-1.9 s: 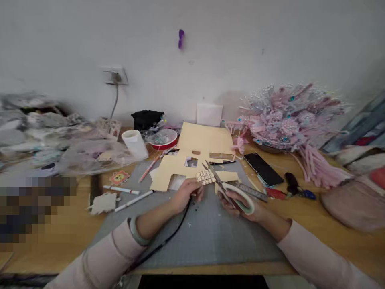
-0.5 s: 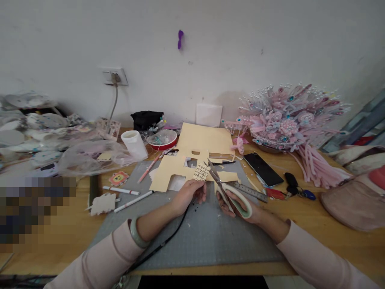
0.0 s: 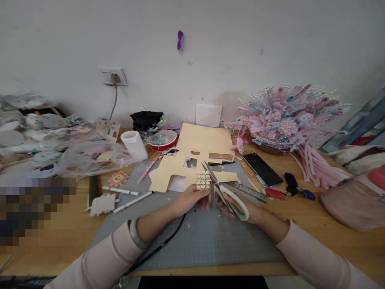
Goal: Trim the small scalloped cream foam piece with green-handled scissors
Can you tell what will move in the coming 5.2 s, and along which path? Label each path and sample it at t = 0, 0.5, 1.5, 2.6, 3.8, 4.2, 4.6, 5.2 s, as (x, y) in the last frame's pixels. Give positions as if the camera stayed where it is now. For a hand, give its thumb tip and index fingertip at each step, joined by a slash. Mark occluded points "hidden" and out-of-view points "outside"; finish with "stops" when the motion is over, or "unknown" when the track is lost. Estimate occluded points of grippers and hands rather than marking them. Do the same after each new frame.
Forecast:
left hand: (212, 188)/(209, 205) (197, 174)/(204, 183) (207, 183)/(206, 185) (207, 184)/(206, 187) (204, 183)/(202, 183) (204, 182)/(202, 182) (201, 179)/(199, 176) (198, 174)/(195, 169)

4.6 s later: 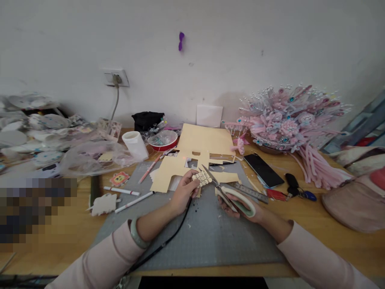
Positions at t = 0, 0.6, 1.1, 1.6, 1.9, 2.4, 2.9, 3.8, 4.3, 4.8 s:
small scalloped cream foam piece with black grid pattern: (203, 177) (201, 175) (200, 176) (200, 176) (201, 175) (205, 183) (208, 184) (206, 181) (203, 171) (194, 169)
green-handled scissors: (223, 190) (223, 191) (222, 193) (222, 193) (222, 192) (223, 190) (222, 190) (229, 186) (227, 186) (211, 186)
left hand: (202, 180)/(199, 177) (198, 175)/(196, 170) (195, 173)/(195, 162) (196, 174)/(197, 165) (197, 174)/(198, 168) (204, 181)/(196, 182) (209, 185)/(202, 186) (206, 178)/(208, 175) (207, 176)/(204, 166) (197, 171)/(195, 164)
right hand: (226, 196)/(220, 202) (225, 196)/(220, 201) (225, 200)/(220, 204) (225, 198)/(221, 203) (224, 198)/(220, 202) (225, 196)/(220, 200) (223, 195)/(219, 200) (231, 184)/(222, 193) (229, 184)/(219, 193) (217, 183)/(204, 195)

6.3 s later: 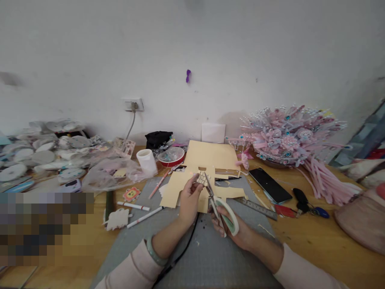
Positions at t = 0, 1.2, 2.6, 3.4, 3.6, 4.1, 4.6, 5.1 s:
small scalloped cream foam piece with black grid pattern: (202, 180) (203, 189) (203, 188) stops
left hand: (202, 185)/(199, 175) (209, 189)/(206, 184) (208, 188)/(205, 185) (208, 188)/(204, 184) (207, 188)/(203, 184) (207, 188)/(203, 183) stops

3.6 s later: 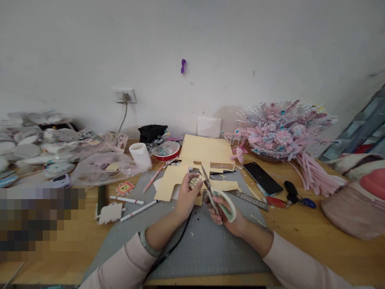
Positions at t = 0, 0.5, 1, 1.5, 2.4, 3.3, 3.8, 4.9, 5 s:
small scalloped cream foam piece with black grid pattern: (196, 181) (196, 182) (196, 179) (195, 180) (192, 176) stops
left hand: (202, 181)/(198, 177) (201, 181)/(198, 177) (201, 181)/(196, 174) (201, 180)/(197, 174) (197, 178)/(189, 168) (193, 176)/(189, 172) (190, 174)/(187, 170) (190, 174)/(186, 171) (191, 175)/(185, 172)

